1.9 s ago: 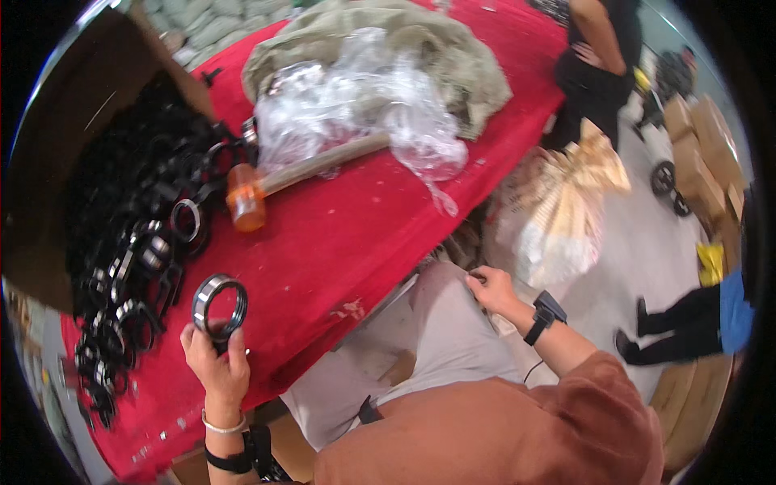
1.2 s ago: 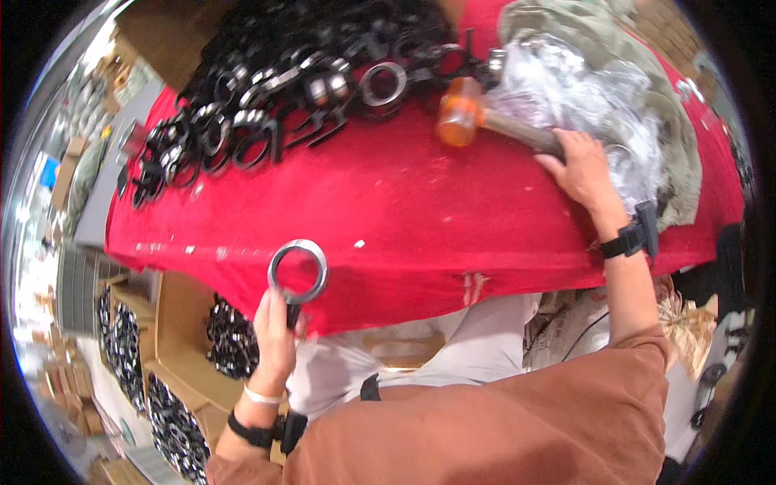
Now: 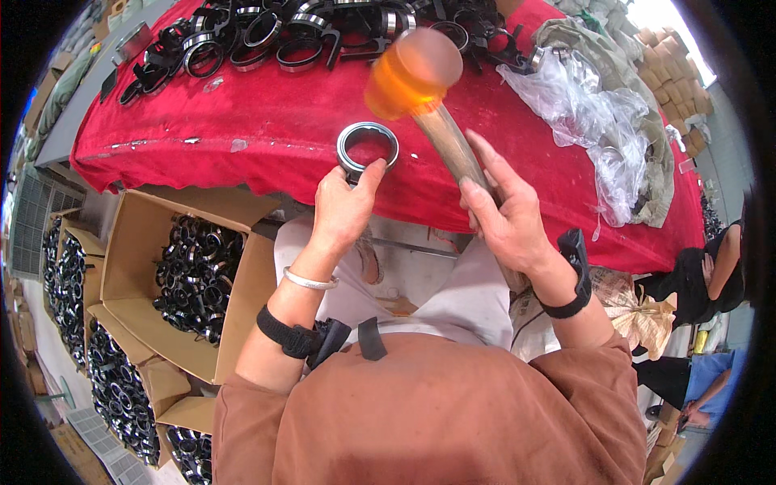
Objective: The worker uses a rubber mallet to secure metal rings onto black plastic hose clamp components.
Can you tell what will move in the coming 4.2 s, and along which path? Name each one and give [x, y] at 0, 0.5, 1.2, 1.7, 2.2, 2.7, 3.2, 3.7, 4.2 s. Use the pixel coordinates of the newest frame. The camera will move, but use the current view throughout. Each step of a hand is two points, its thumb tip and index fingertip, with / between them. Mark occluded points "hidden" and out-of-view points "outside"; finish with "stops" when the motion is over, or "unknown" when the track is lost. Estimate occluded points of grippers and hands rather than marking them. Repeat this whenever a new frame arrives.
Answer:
orange rubber mallet with wooden handle: [434, 115] [410, 113] [503, 130] [520, 129] [487, 155] [468, 182] [481, 81] [388, 69] [414, 121]
black clamp with metal ring: [367, 150] [334, 157] [361, 135] [381, 145] [374, 147] [376, 147] [374, 152] stops
left hand: [382, 163]/[372, 173] [342, 171]/[344, 168] [354, 169]/[346, 175] [352, 148]/[378, 171] [350, 154]/[380, 178] [352, 152]/[381, 178] [380, 161]/[385, 189] [391, 173]/[386, 182] [394, 175]/[389, 181]
right hand: [465, 186]/[467, 149] [439, 174]/[450, 132] [515, 169]/[530, 137] [535, 166]/[545, 139] [507, 190]/[502, 151] [491, 220]/[488, 171] [509, 124]/[499, 71] [413, 117]/[403, 66] [425, 144]/[424, 107]

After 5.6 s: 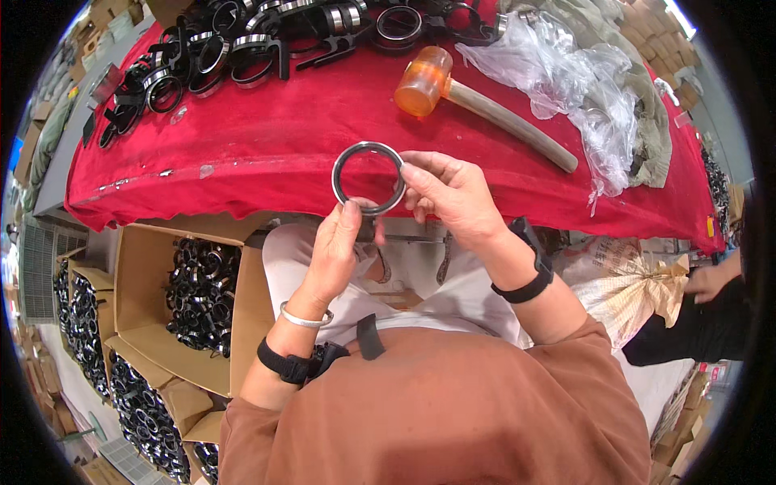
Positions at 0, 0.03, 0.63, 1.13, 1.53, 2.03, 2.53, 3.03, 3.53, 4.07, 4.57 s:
black clamp with metal ring: [369, 179] [369, 182] [395, 256] [397, 274] [401, 235] [384, 236] [393, 239] [346, 237] [307, 253] [279, 254] [302, 215]
left hand: [346, 199]/[375, 212] [351, 204]/[378, 216] [379, 219]/[385, 231] [385, 236]/[381, 253] [371, 254]/[383, 250] [375, 265]/[388, 254] [388, 260]/[401, 255] [332, 248]/[350, 252] [280, 260]/[301, 265] [252, 261]/[277, 264] [294, 239]/[309, 249]
right hand: [409, 167]/[400, 162] [407, 170]/[396, 165] [420, 248]/[411, 237] [416, 262]/[406, 264] [432, 221]/[416, 224] [418, 224]/[403, 232] [427, 227]/[414, 233] [377, 215]/[366, 226] [326, 224]/[322, 239] [289, 225]/[291, 238] [420, 177]/[420, 157]

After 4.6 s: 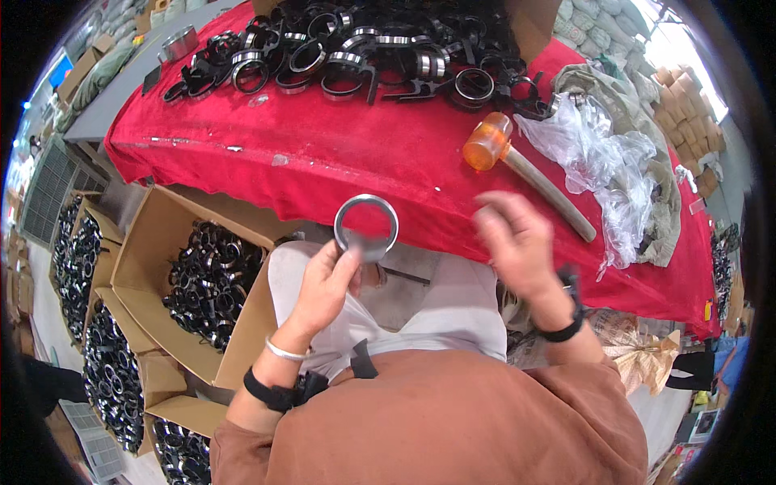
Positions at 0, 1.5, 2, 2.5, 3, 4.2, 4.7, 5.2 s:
orange rubber mallet with wooden handle: [512, 160] [389, 154] [462, 124] [521, 162] [538, 163] [537, 162] [473, 175] [464, 185]
black clamp with metal ring: [366, 228] [388, 182] [386, 173] [266, 197] hidden hidden hidden hidden
black clamp with metal ring: [422, 67] [422, 67] [422, 67] [422, 67] [422, 67] [396, 63] [379, 164] [379, 169]
left hand: [355, 246]/[362, 260] [383, 190]/[386, 207] [379, 182]/[381, 202] [257, 207]/[268, 217] [353, 115]/[349, 105] [365, 65]/[366, 98] [357, 174]/[370, 200] [368, 179]/[372, 202]
right hand: [477, 220]/[479, 204] [415, 185]/[413, 149] [478, 169]/[476, 140] [535, 195]/[531, 171] [552, 177]/[539, 167] [551, 177]/[539, 168] [487, 213]/[490, 176] [485, 221]/[483, 173]

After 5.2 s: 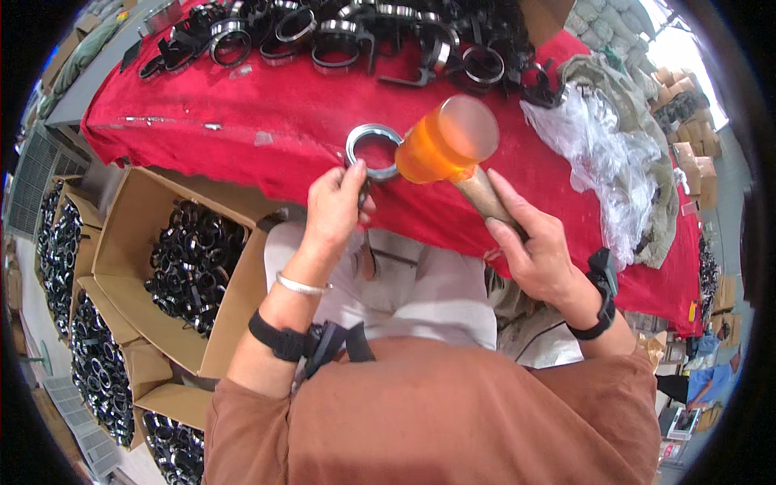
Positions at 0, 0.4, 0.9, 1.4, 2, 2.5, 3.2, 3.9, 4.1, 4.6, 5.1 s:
orange rubber mallet with wooden handle: [470, 179] [380, 103] [432, 123] [383, 101] [456, 117] [472, 173] [416, 109] [562, 154] [554, 152] [556, 149] [547, 135]
black clamp with metal ring: [375, 154] [379, 153] [376, 157] [378, 158] [375, 160] [372, 157] [380, 166] [174, 213] hidden hidden hidden
black clamp with metal ring: [434, 56] [434, 56] [434, 56] [434, 56] [434, 56] [434, 56] [434, 56] [434, 56] [434, 56] [432, 57] [381, 47]
left hand: [362, 164]/[365, 189] [363, 158]/[366, 183] [361, 163]/[362, 187] [390, 179]/[371, 184] [388, 180]/[377, 177] [346, 157]/[373, 191] [348, 159]/[370, 192] [140, 214]/[141, 217] [180, 158]/[168, 152] [416, 99]/[411, 86] [320, 53]/[343, 73]
right hand: [493, 222]/[495, 169] [421, 139]/[417, 97] [452, 154]/[454, 120] [422, 141]/[412, 85] [475, 155]/[475, 121] [483, 218]/[489, 172] [435, 149]/[433, 109] [552, 180]/[550, 152] [549, 169]/[543, 151] [554, 170]/[544, 152] [540, 160]/[545, 135]

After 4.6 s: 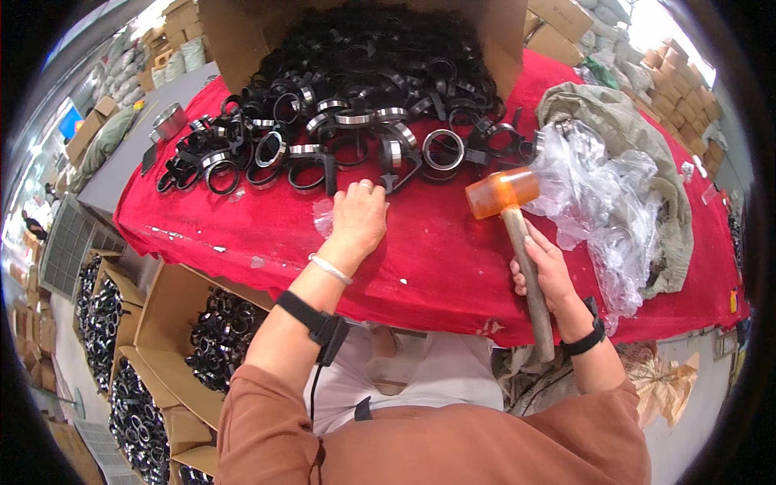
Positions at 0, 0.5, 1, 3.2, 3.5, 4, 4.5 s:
orange rubber mallet with wooden handle: [514, 224] [503, 212] [447, 212] [451, 220] stops
black clamp with metal ring: [390, 155] [325, 176] [288, 179] [334, 323] [338, 352] [316, 332] [304, 337]
left hand: [382, 202]/[376, 189] [276, 195]/[298, 209] [244, 222]/[267, 243] [303, 348]/[312, 352] [314, 363]/[323, 356] [295, 353]/[303, 369] [290, 361]/[298, 373]
right hand: [526, 240]/[518, 219] [509, 233]/[513, 204] [465, 234]/[467, 204] unknown

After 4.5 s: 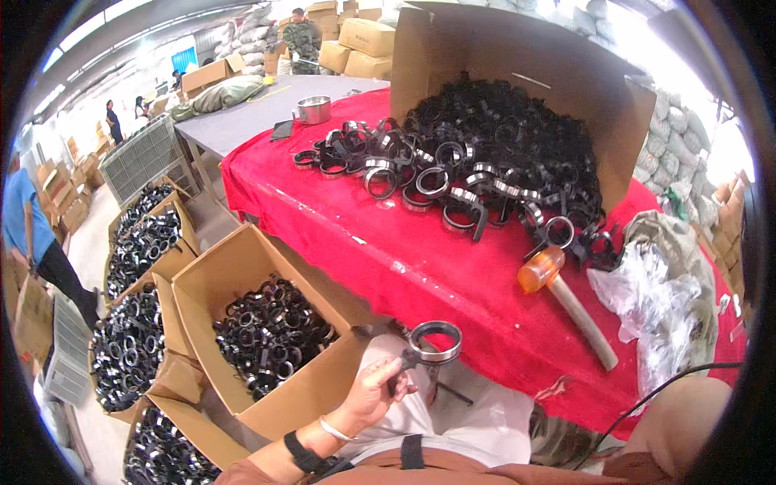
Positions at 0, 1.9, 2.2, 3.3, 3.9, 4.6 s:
orange rubber mallet with wooden handle: [560, 291] [560, 291] [564, 289] [549, 332] [532, 338] [507, 250]
black clamp with metal ring: [434, 343] [445, 314] [472, 301] [471, 293] [477, 296] [479, 301]
left hand: [401, 362]/[403, 375] [430, 339]/[434, 356] [462, 323]/[460, 342] [459, 296]/[462, 316] [465, 301]/[469, 320] [467, 301]/[469, 319]
right hand: [699, 401]/[727, 322] [606, 287]/[607, 246] [571, 319]/[583, 291] [551, 359]/[546, 350] [541, 365]/[556, 327] [524, 279]/[523, 245]

